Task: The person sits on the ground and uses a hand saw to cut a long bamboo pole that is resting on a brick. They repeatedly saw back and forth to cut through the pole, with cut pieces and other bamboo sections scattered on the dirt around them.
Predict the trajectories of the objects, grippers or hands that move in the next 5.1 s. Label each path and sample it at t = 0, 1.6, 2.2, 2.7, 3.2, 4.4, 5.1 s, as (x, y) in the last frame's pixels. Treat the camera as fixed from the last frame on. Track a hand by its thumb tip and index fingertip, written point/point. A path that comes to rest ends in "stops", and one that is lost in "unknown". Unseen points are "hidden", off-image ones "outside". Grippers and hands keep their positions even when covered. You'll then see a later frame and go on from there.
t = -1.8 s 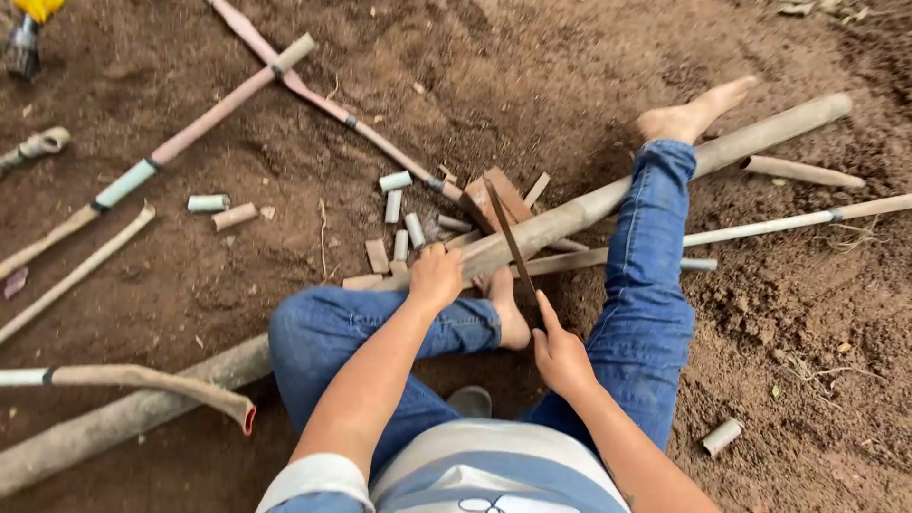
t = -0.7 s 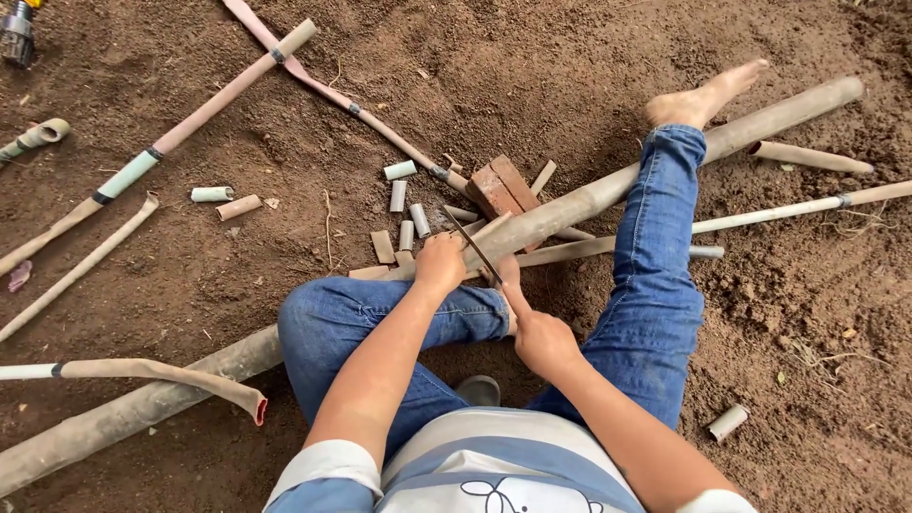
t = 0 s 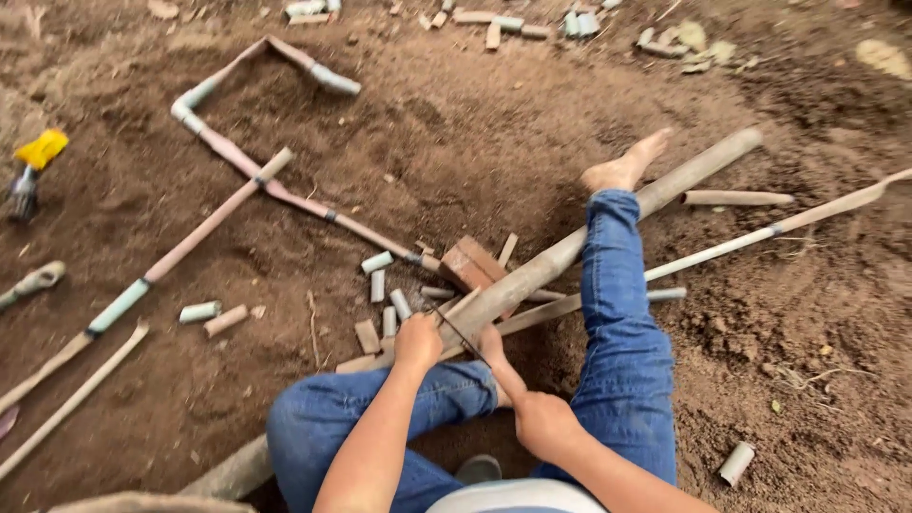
thin dark hand saw: (467, 345) (455, 343) (457, 347) (454, 344) (454, 344) (450, 356) (430, 340)
short thin beige pipe piece: (453, 311) (447, 313) (449, 319) (446, 318) (444, 317) (439, 326) (440, 329)
left hand: (432, 333)/(431, 337) (433, 340)/(429, 333) (434, 343)/(425, 345) (421, 325)/(421, 342) (419, 324)/(419, 343) (410, 335)/(413, 350) (418, 340)/(418, 356)
right hand: (521, 410)/(499, 364) (590, 178)/(651, 146) (628, 151)/(658, 146) (596, 153)/(655, 144) (594, 164)/(654, 141) (502, 413)/(489, 386) (480, 392)/(453, 352)

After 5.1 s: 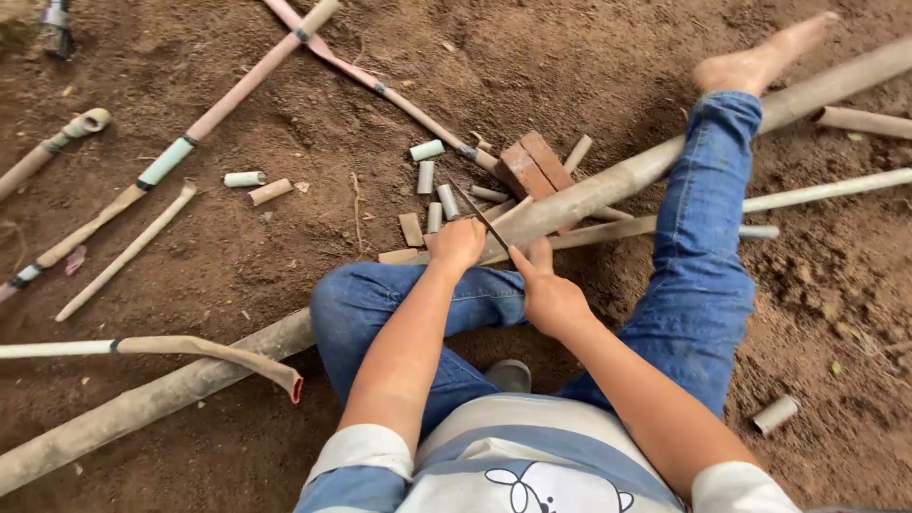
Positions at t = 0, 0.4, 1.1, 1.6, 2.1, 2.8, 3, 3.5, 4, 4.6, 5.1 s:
thin dark hand saw: (490, 228) (485, 234) (501, 238) (494, 223) (496, 235) (488, 232) (489, 230) (506, 246) (498, 248) (484, 230) (481, 227)
left hand: (477, 226)/(474, 243) (472, 231)/(470, 249) (478, 220)/(473, 239) (473, 214)/(478, 229) (477, 226)/(475, 236) (465, 223)/(468, 239) stops
right hand: (536, 290)/(514, 245) (528, 294)/(517, 253) (541, 297)/(526, 258) (542, 290)/(530, 254) (539, 294)/(527, 256) (535, 290)/(523, 256) (538, 292)/(524, 253) (555, 303)/(539, 265) (549, 310)/(534, 270) (530, 293)/(511, 254) (529, 287)/(509, 249)

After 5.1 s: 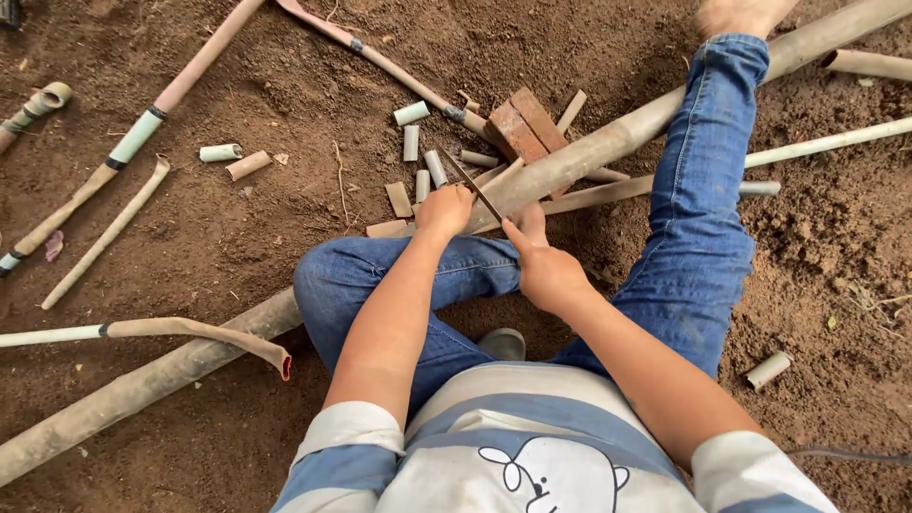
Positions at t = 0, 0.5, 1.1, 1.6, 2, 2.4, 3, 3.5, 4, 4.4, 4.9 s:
thin dark hand saw: (482, 198) (488, 202) (505, 224) (508, 219) (507, 208) (498, 203) (507, 209) stops
short thin beige pipe piece: (493, 182) (501, 188) (500, 193) (499, 182) (502, 180) (509, 191) stops
left hand: (459, 189)/(464, 208) (462, 188)/(464, 206) (464, 193)/(467, 213) (460, 185)/(466, 206) (467, 184)/(470, 203) (477, 186)/(476, 205) stops
right hand: (532, 260)/(511, 220) (535, 266)/(516, 226) (549, 286)/(525, 249) (540, 286)/(530, 237) (540, 293)/(532, 237) (523, 279)/(522, 222) (536, 290)/(534, 236) (538, 295)/(533, 237) (532, 290)/(533, 235) (524, 287)/(528, 230) (533, 293)/(531, 235)

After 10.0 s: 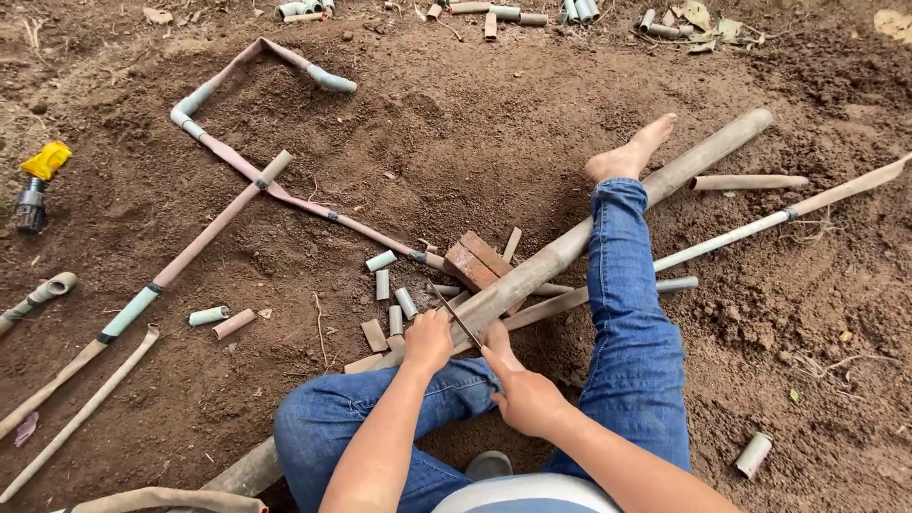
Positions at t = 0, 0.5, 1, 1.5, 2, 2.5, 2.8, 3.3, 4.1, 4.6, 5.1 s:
thin dark hand saw: (465, 326) (464, 324) (456, 327) (457, 324) (456, 329) (454, 328) (446, 320) (453, 325) stops
left hand: (444, 322)/(443, 323) (454, 329)/(442, 320) (440, 328)/(431, 330) (429, 309)/(428, 330) (426, 312)/(427, 334) (425, 312)/(426, 334) (429, 313)/(428, 335) (431, 313)/(431, 334) stops

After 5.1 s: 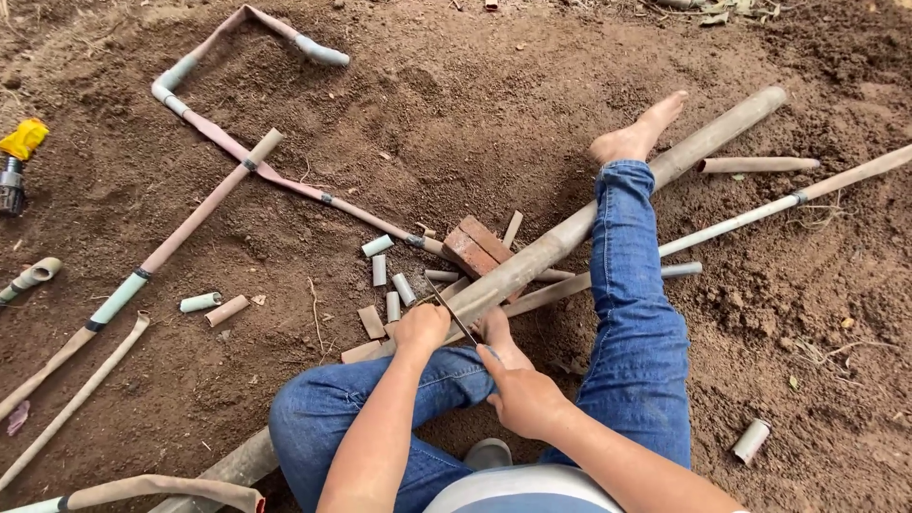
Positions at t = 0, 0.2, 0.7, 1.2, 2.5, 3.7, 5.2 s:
right hand: (498, 401)/(484, 348) (496, 401)/(481, 349) (495, 396)/(478, 348) (506, 399)/(488, 355) (491, 376)/(471, 340) (513, 398)/(492, 357) (507, 394)/(487, 353)

